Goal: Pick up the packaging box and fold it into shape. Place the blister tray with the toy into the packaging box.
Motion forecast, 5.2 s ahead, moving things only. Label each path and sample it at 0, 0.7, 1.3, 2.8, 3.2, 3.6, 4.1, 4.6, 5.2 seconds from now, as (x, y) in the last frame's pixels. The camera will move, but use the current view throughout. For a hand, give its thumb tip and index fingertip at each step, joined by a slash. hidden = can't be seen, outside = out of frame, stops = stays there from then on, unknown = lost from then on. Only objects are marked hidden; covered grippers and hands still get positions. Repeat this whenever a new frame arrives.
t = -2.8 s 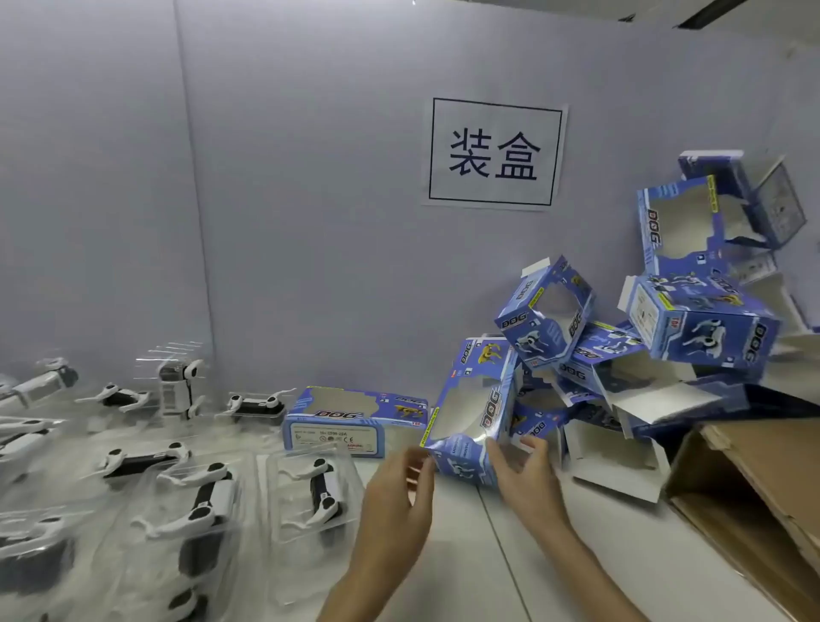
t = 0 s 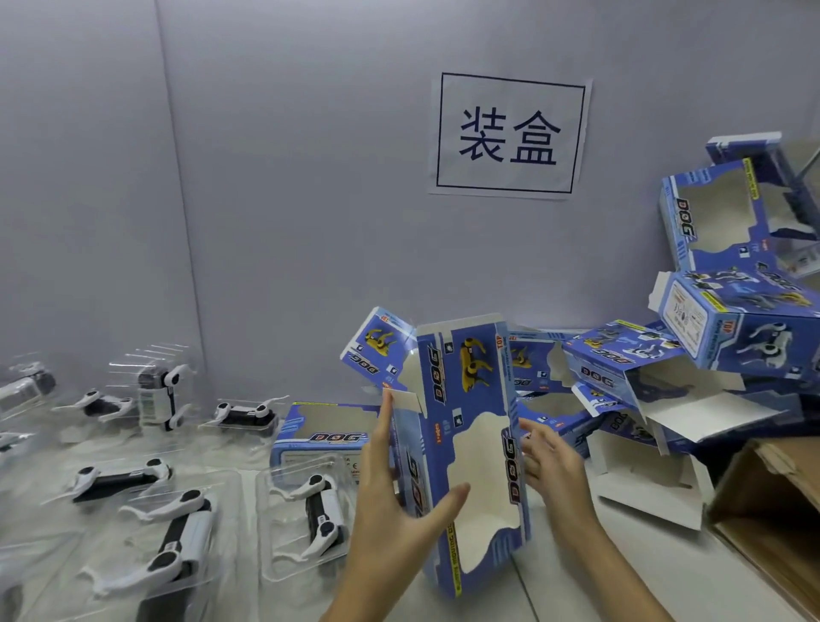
blue DOG packaging box: (464, 455) (496, 486) (479, 495) hidden hidden hidden (476, 490) (487, 506) (421, 470)
clear blister tray with toy robot dog: (310, 532) (310, 532) (310, 532) (310, 532) (355, 444) (401, 355) (457, 245) (525, 365) (541, 393)
left hand: (471, 491)/(391, 396) (483, 496)/(416, 410) (500, 502)/(426, 411) unknown
right hand: (527, 429)/(508, 426) (515, 468)/(479, 452) (499, 445)/(508, 392) unknown

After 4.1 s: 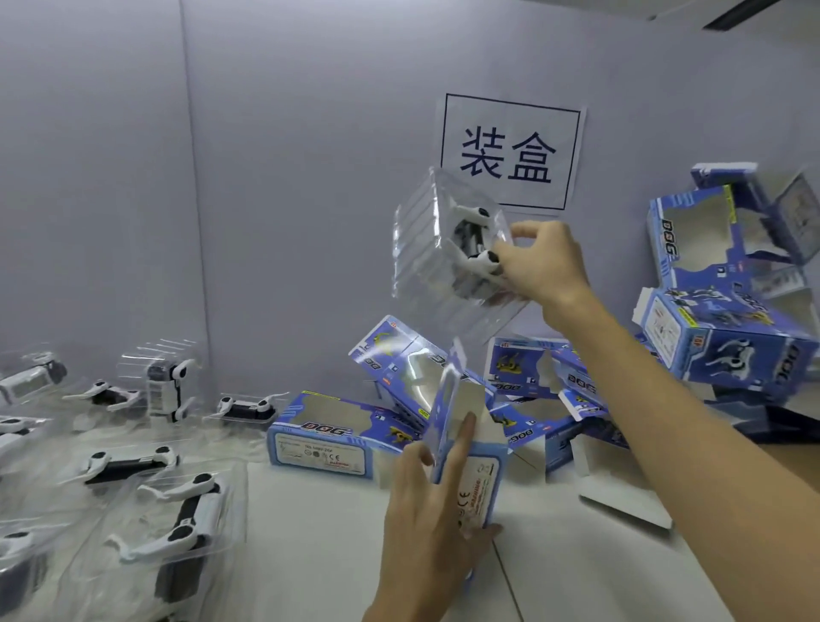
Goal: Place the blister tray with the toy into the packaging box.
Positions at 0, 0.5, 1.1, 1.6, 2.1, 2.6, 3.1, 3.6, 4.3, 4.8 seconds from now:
blue DOG packaging box: (464, 481) (473, 494) (414, 460) (413, 474) (429, 479) (434, 482) (441, 476) (439, 478) (422, 482) (410, 481)
clear blister tray with toy robot dog: (455, 257) (514, 370) (527, 396) (526, 420) (545, 450) (560, 450) (587, 465) (576, 444) (556, 448) (511, 443)
left hand: (504, 544)/(462, 415) (470, 487)/(493, 430) (446, 461)/(413, 400) (419, 418)/(424, 421) (446, 456)/(457, 389) (458, 468)/(466, 397) (461, 485)/(487, 410) (465, 485)/(480, 408) (464, 482)/(475, 405) (473, 500)/(461, 420)
right hand: (497, 244)/(494, 244) (541, 359)/(530, 349) (546, 386)/(537, 367) (547, 396)/(532, 346) (552, 410)/(514, 394) (561, 401)/(525, 395) (560, 419)/(530, 416) (559, 396)/(527, 404) (523, 391)/(488, 409) (500, 382)/(488, 406)

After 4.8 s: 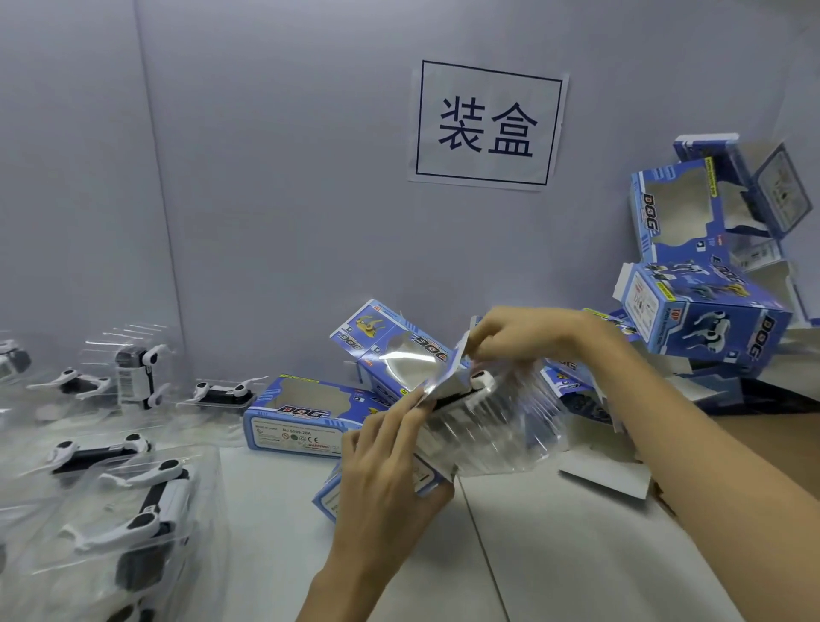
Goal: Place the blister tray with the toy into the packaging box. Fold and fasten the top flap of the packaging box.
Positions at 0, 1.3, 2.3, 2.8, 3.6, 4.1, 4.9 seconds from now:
blue DOG packaging box: (382, 462) (382, 438) (416, 446) (420, 452) (424, 449) (423, 463) (416, 481)
clear blister tray with toy robot dog: (484, 421) (378, 451) (411, 473) (415, 480) (418, 478) (416, 467) (414, 450)
left hand: (447, 478)/(433, 399) (384, 422)/(348, 401) (412, 423)/(386, 375) (400, 416)/(388, 379) (405, 408)/(398, 387) (365, 389)/(356, 358) (416, 435)/(394, 395)
right hand: (474, 359)/(460, 383) (411, 395)/(430, 363) (439, 396)/(444, 363) (440, 408)/(442, 382) (439, 407)/(450, 373) (418, 427)/(446, 377) (456, 404)/(430, 408)

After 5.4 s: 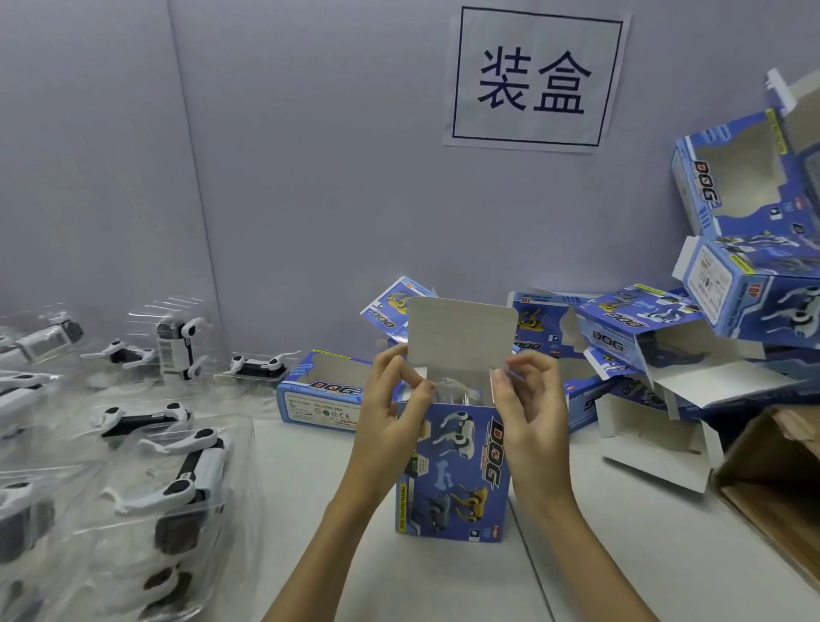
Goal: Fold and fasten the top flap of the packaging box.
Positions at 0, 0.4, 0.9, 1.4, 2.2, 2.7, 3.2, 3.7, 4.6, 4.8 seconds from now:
blue DOG packaging box: (454, 462) (455, 459) (456, 455) (456, 455) (432, 419) (420, 431) (418, 434) (416, 431) (409, 427) (409, 425)
left hand: (428, 376)/(428, 388) (425, 383)/(427, 352) (400, 364)/(426, 371) (430, 386)/(441, 380) (483, 474)/(440, 344) (487, 485)/(449, 356) (484, 488)/(460, 361) (488, 490)/(486, 394) (492, 466)/(471, 379) (484, 465)/(464, 381)
right hand: (497, 374)/(502, 362) (499, 367)/(497, 336) (531, 372)/(488, 379) (489, 389)/(487, 381) (512, 392)/(508, 381) (485, 397)/(483, 353) (491, 401)/(488, 360) (487, 401)/(482, 360) (487, 404)/(473, 368) (468, 413)/(471, 365)

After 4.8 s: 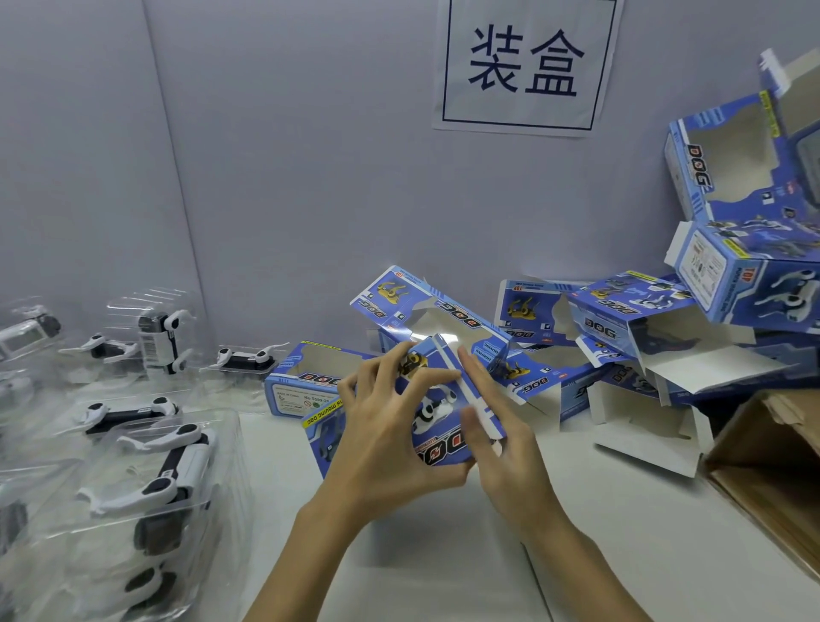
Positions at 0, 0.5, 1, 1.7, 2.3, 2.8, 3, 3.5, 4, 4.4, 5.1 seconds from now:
blue DOG packaging box: (400, 417) (399, 418) (397, 420) (414, 439) (405, 439) (396, 437) (400, 433) (393, 435) (391, 431) (407, 398) (424, 394)
left hand: (477, 456)/(456, 371) (478, 453)/(454, 363) (482, 462)/(458, 370) (482, 494)/(482, 388) (474, 500)/(474, 398) (476, 491)/(465, 377) (479, 481)/(470, 371) (480, 442)/(441, 351) (482, 446)/(446, 361) (430, 377)/(368, 318) (351, 371)/(360, 352)
right hand: (461, 404)/(463, 355) (475, 404)/(472, 353) (476, 403)/(467, 354) (492, 388)/(492, 380) (481, 394)/(472, 360) (472, 395)/(455, 353) (463, 402)/(459, 355) (467, 408)/(475, 368) (461, 409)/(463, 370) (462, 404)/(472, 356) (455, 418)/(464, 368)

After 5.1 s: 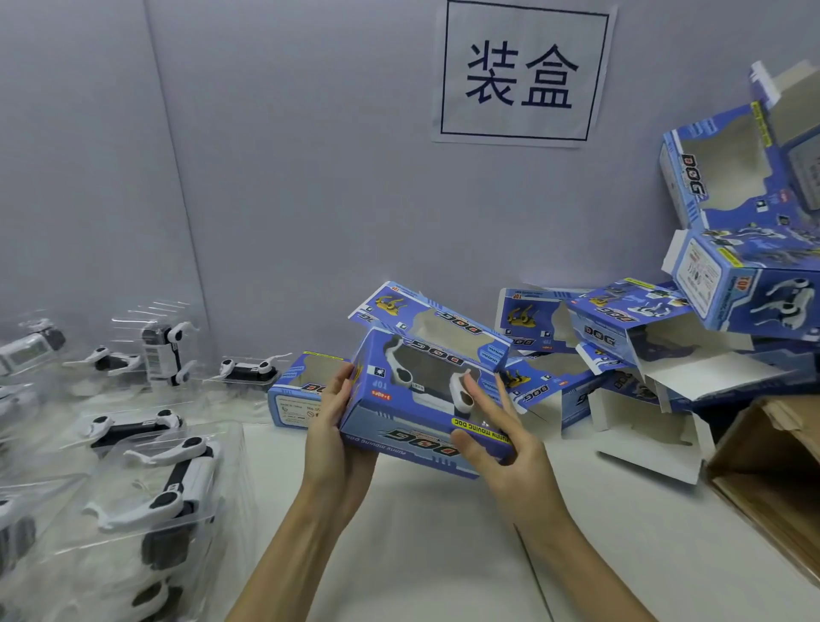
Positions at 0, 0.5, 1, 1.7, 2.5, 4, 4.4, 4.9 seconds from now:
blue DOG packaging box: (427, 404) (434, 419) (459, 384) (442, 383) (432, 381) (435, 392) (437, 384) (432, 393)
clear blister tray with toy robot dog: (429, 378) (429, 421) (457, 381) (442, 368) (435, 375) stops
left hand: (353, 381)/(363, 363) (379, 376)/(386, 373) (407, 390)/(398, 391) (394, 387)/(378, 395) (364, 376)/(374, 363) (368, 378)/(389, 370) (370, 371)/(390, 367) (343, 373)/(373, 368)
right hand: (457, 428)/(466, 378) (471, 412)/(497, 364) (451, 420)/(507, 363) (479, 397)/(510, 359) (492, 395)/(485, 376) (491, 403)/(484, 385) (496, 397)/(481, 397) (482, 406)/(494, 368)

